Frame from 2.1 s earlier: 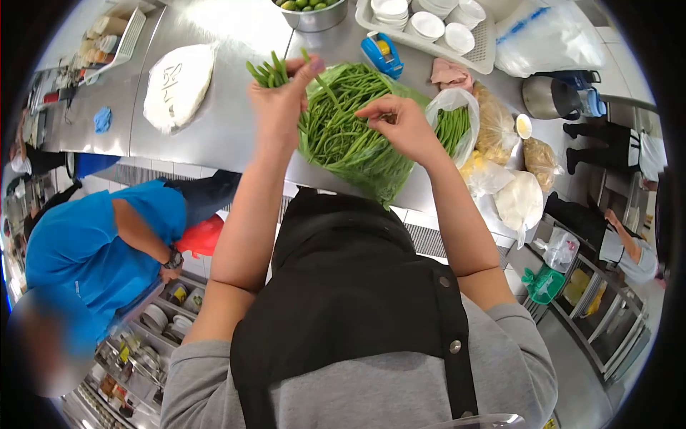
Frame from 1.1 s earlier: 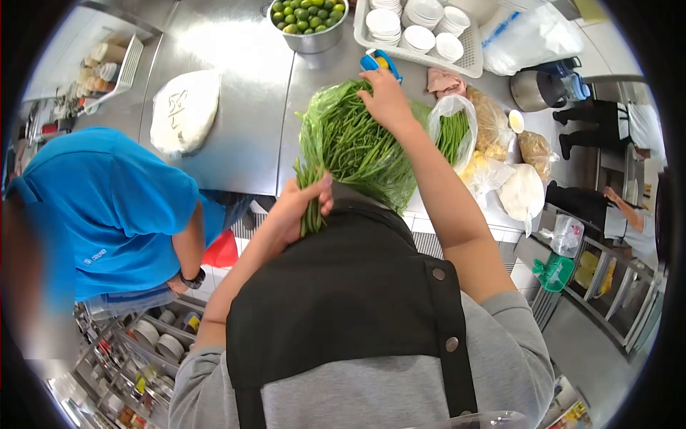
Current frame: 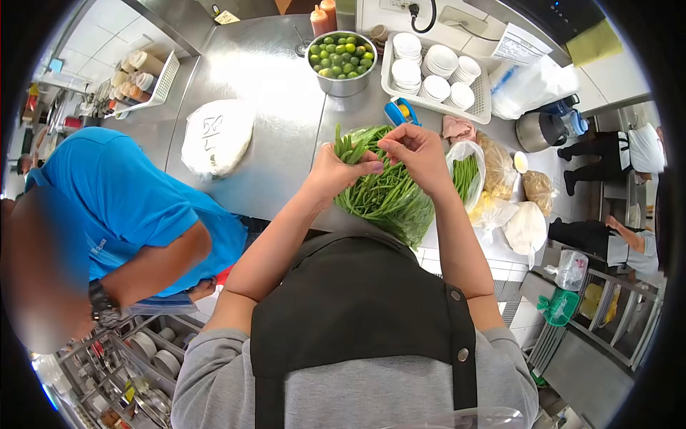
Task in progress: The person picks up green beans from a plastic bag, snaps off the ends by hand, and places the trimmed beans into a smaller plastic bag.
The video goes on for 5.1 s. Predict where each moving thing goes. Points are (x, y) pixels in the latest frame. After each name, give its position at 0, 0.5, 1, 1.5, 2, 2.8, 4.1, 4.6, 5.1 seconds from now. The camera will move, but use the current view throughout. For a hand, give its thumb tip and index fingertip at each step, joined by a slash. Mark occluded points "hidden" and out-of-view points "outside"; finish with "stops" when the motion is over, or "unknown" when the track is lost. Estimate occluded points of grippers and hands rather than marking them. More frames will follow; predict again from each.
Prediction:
bunch of green beans: (349, 156) (346, 155) (334, 148) (344, 162) (342, 209) (373, 155) (323, 141) (322, 173) (365, 155)
left hand: (379, 167)/(376, 163) (380, 160)/(374, 156) (368, 142)/(361, 143) (364, 154)/(364, 154) (356, 204)/(360, 198) (399, 155)/(398, 147) (331, 116)/(334, 123) (329, 147)/(337, 155) (395, 159)/(390, 149)
right hand: (382, 143)/(384, 144) (392, 154)/(405, 160) (367, 162)/(370, 164) (376, 185)/(377, 183) (400, 166)/(398, 161) (412, 157)/(415, 156) (452, 150)/(440, 151) (372, 163)/(369, 157) (397, 140)/(399, 137)

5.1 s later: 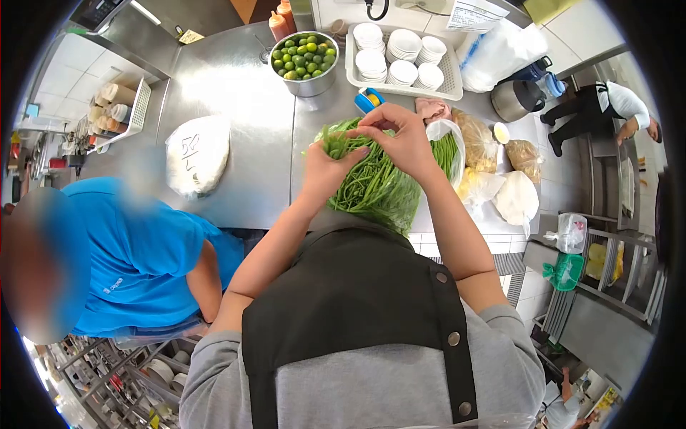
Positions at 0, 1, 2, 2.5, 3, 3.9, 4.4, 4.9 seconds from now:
bunch of green beans: (336, 150) (289, 142) (304, 154) (327, 149) (316, 155) (297, 156) (303, 165) (315, 150)
left hand: (366, 149)/(360, 139) (289, 110)/(302, 110) (320, 136)/(326, 129) (356, 147)/(356, 148) (332, 136)/(342, 138) (295, 131)/(300, 142) (311, 137)/(314, 143) (345, 146)/(345, 147)
right hand: (365, 130)/(366, 126) (348, 152)/(351, 149) (370, 147)/(371, 142) (361, 135)/(364, 135) (367, 169)/(375, 160) (360, 147)/(361, 144) (357, 124)/(361, 124) (354, 127)/(352, 125)

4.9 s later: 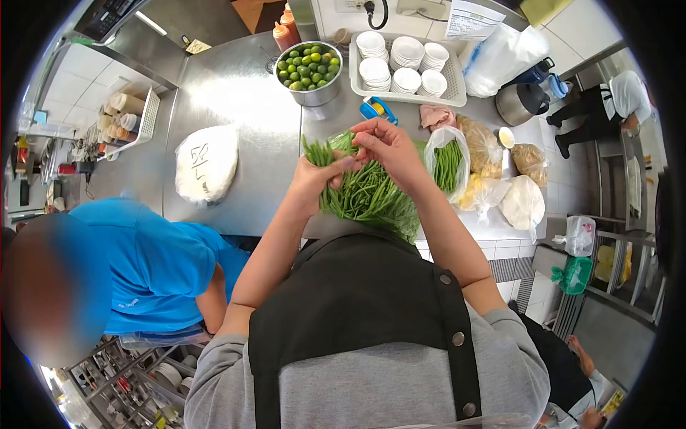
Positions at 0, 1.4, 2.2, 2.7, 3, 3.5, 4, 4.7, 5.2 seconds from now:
bunch of green beans: (320, 161) (325, 180) (318, 161) (310, 164) (300, 165) (318, 164) (316, 150) (313, 157) (304, 174)
left hand: (349, 157)/(349, 158) (332, 159)/(337, 162) (333, 142)/(342, 140) (325, 139)/(332, 137) (305, 141)/(320, 134) (344, 161)/(345, 157) (339, 132)/(340, 131) (317, 129)/(321, 126) (305, 147)/(307, 151)
right hand: (357, 138)/(356, 136) (358, 156)/(363, 151) (358, 183)/(369, 175) (355, 152)/(360, 152) (364, 169)/(371, 168) (363, 154)/(367, 151) (374, 153)/(371, 144) (370, 154)/(369, 159) (346, 157)/(347, 153)

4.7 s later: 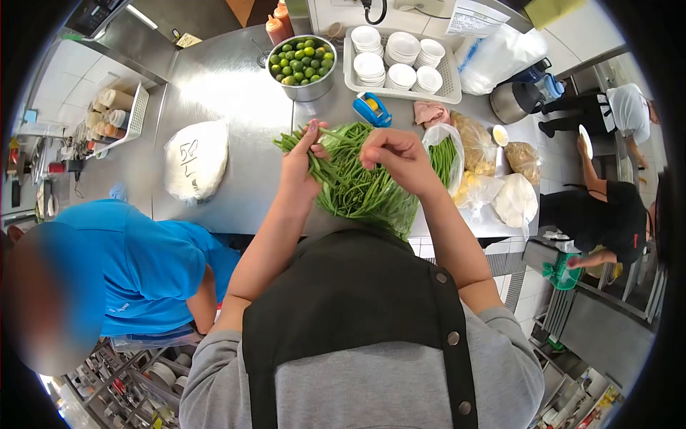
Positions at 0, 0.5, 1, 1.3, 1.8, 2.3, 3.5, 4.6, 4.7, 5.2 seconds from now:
bunch of green beans: (307, 154) (297, 172) (310, 163) (327, 148) (306, 147) (301, 162) (341, 137) (292, 140) (291, 142) (306, 161)
left hand: (311, 125)/(314, 122) (298, 144)/(300, 148) (334, 152)/(332, 144) (358, 144)/(358, 138) (338, 139)/(335, 134) (298, 136)/(309, 132) (365, 140)/(361, 134) (308, 118)/(306, 114) (304, 118)/(305, 114) (310, 134)/(315, 138)
right hand: (367, 153)/(365, 157) (339, 154)/(341, 150) (357, 149)/(360, 143) (364, 148)/(361, 148) (359, 151)/(363, 151) (369, 156)/(374, 156) (372, 132)/(375, 130) (342, 175)/(347, 170) (349, 174)/(349, 167) (363, 157)/(363, 153)

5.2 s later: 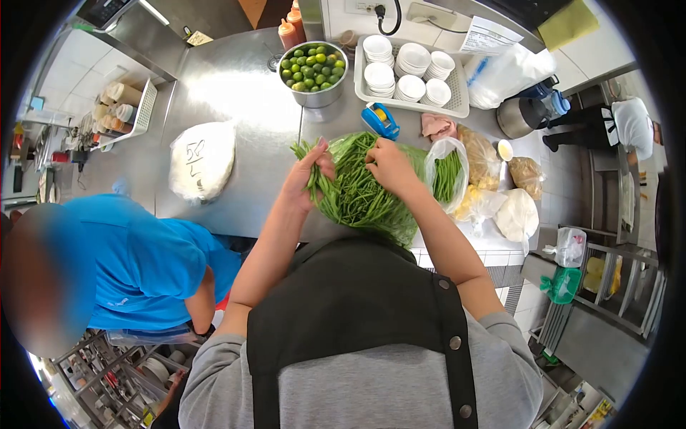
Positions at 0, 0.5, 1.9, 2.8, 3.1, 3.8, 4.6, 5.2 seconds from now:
bunch of green beans: (314, 169) (339, 162) (313, 164) (334, 147) (312, 143) (311, 160) (334, 158) (336, 156)
left hand: (319, 143)/(324, 146) (364, 165)/(360, 161) (320, 137)/(326, 139) (364, 147)/(361, 141) (331, 127)/(330, 125) (317, 132)/(321, 130) (365, 159)/(361, 154) (365, 161)/(360, 157)
right hand: (370, 167)/(370, 163) (376, 157)/(380, 151) (369, 172)/(364, 171) (390, 136)/(389, 138) (375, 184)/(372, 178) (378, 171)/(381, 170) (372, 161)/(373, 163) (371, 146)/(372, 145)

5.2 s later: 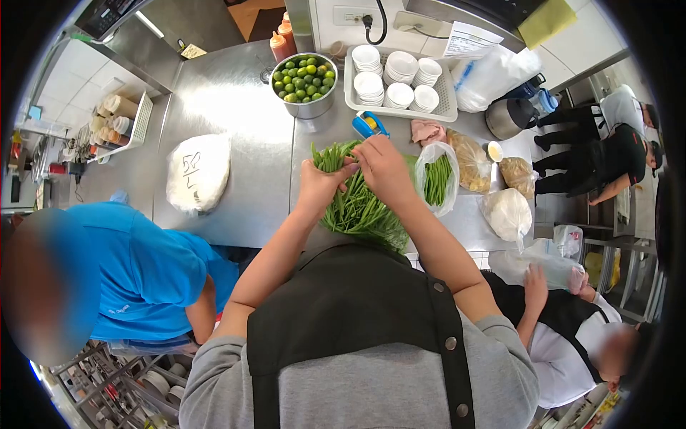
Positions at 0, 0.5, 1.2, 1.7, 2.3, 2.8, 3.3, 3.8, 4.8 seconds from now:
bunch of green beans: (328, 164) (304, 163) (314, 182) (335, 170) (339, 168) (332, 170) (306, 163) (294, 172) (321, 166)
left hand: (356, 167)/(351, 164) (319, 143)/(315, 143) (325, 160)/(326, 161) (355, 178)/(350, 172) (358, 173)/(355, 170) (357, 171)/(355, 169) (314, 144)/(321, 142) (293, 148)/(297, 149) (351, 167)/(347, 163)
right hand: (361, 153)/(363, 152) (356, 198)/(353, 189) (373, 175)/(365, 171) (369, 167)/(366, 165) (373, 165)/(375, 161) (368, 159)/(371, 160) (358, 213)/(349, 189) (363, 170)/(361, 168) (354, 163)/(356, 162)

